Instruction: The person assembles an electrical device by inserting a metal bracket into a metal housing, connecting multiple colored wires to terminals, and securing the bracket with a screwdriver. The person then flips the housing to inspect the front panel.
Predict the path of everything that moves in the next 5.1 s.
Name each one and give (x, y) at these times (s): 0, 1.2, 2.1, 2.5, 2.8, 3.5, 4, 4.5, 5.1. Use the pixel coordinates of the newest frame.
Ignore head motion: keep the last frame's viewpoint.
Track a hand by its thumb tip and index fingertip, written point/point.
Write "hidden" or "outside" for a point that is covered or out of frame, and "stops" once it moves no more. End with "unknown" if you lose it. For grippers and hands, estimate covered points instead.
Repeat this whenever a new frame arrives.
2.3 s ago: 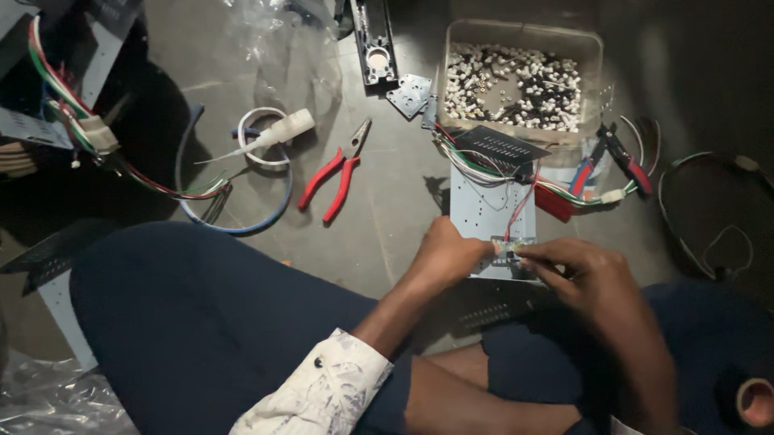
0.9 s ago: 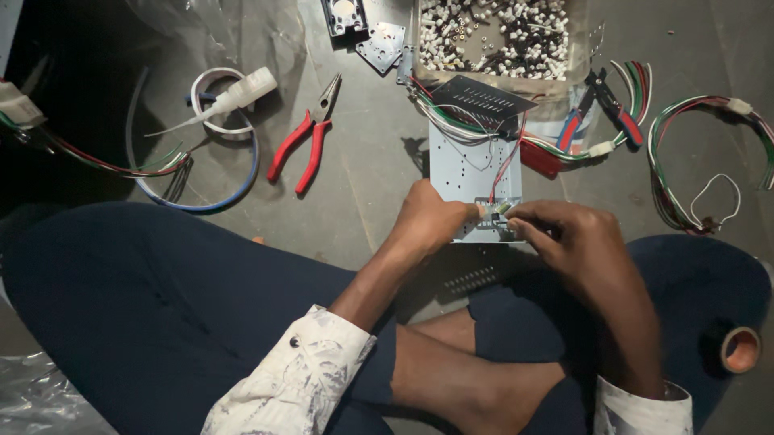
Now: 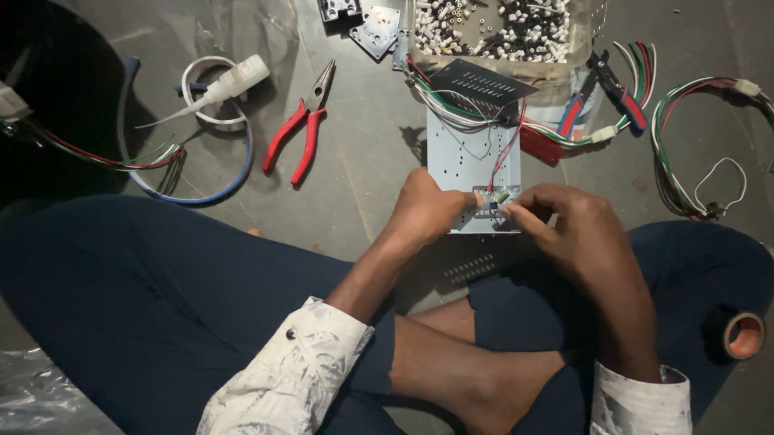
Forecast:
left hand: (475, 198)/(466, 190) (475, 196)/(469, 187) (475, 193)/(465, 181) (473, 197)/(466, 184) (474, 197)/(468, 185) (474, 194)/(468, 181) (479, 192)/(471, 179) stops
right hand: (510, 214)/(518, 204) (521, 218)/(519, 203) (501, 206)/(509, 217) (503, 209)/(511, 213) (499, 213)/(513, 217) (499, 216)/(513, 218) (501, 214)/(514, 221) (542, 164)/(549, 155) (526, 5)/outside

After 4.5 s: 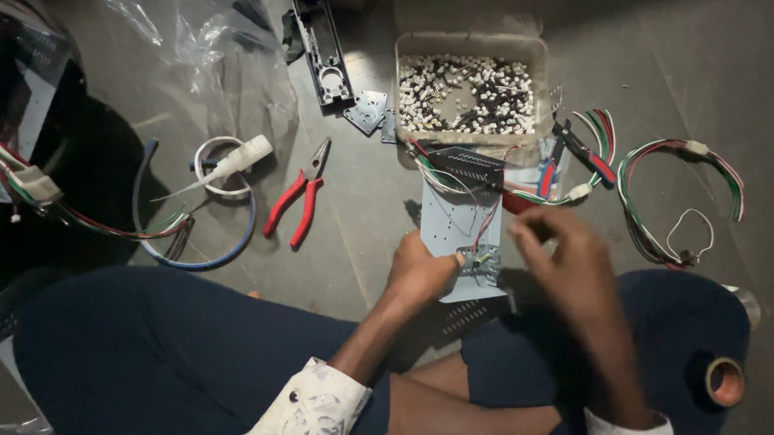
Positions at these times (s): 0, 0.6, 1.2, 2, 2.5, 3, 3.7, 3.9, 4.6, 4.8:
right hand: (516, 229)/(522, 220) (489, 94)/(489, 80) (452, 99)/(441, 79) (438, 75)/(451, 77) (511, 257)/(519, 247) (493, 279)/(497, 265) stops

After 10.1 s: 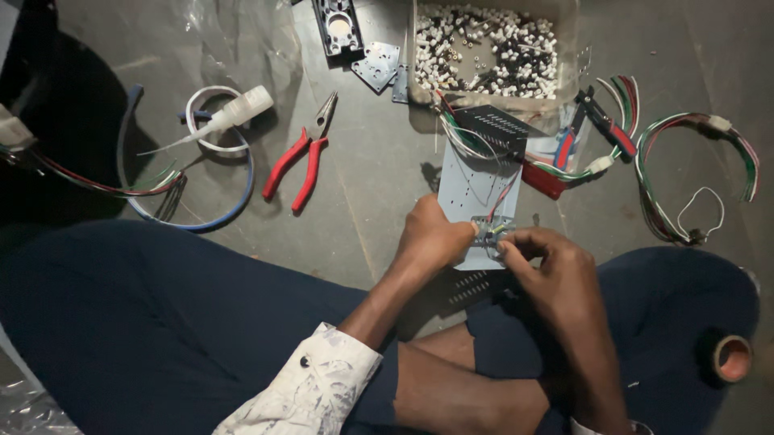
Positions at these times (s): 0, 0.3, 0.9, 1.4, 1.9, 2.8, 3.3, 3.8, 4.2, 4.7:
right hand: (506, 247)/(510, 236) (505, 249)/(508, 240) (504, 251)/(508, 241) (503, 248)/(506, 245) (517, 233)/(515, 242) (536, 268)/(512, 241) (532, 265)/(514, 232) (525, 266)/(507, 239) stops

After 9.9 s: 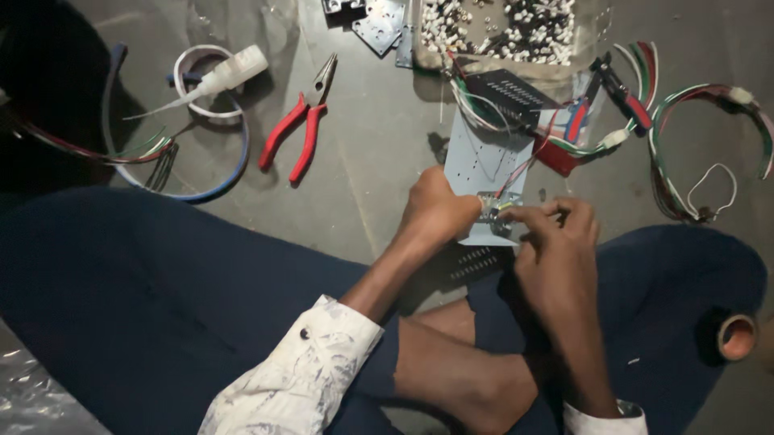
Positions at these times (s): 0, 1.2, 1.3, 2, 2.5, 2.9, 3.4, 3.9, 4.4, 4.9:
grey metal housing with black vented ends and wires: (486, 168) (486, 168) (486, 170) (486, 169) (487, 171) (486, 171) (489, 177) (494, 183) stops
left hand: (478, 200)/(469, 188) (470, 199)/(467, 192) (476, 198)/(470, 188) (475, 200)/(470, 194) (468, 203)/(467, 201) (480, 198)/(470, 185) (487, 203)/(478, 190) (490, 204)/(484, 197) (489, 203)/(478, 195) (491, 203)/(477, 192)
right hand: (530, 246)/(510, 213) (529, 248)/(508, 216) (531, 246)/(510, 215) (528, 245)/(507, 213) (534, 242)/(520, 212) (521, 217)/(522, 193) (505, 223)/(515, 221) (510, 219)/(515, 231) (507, 225)/(509, 231) (508, 219)/(513, 227)

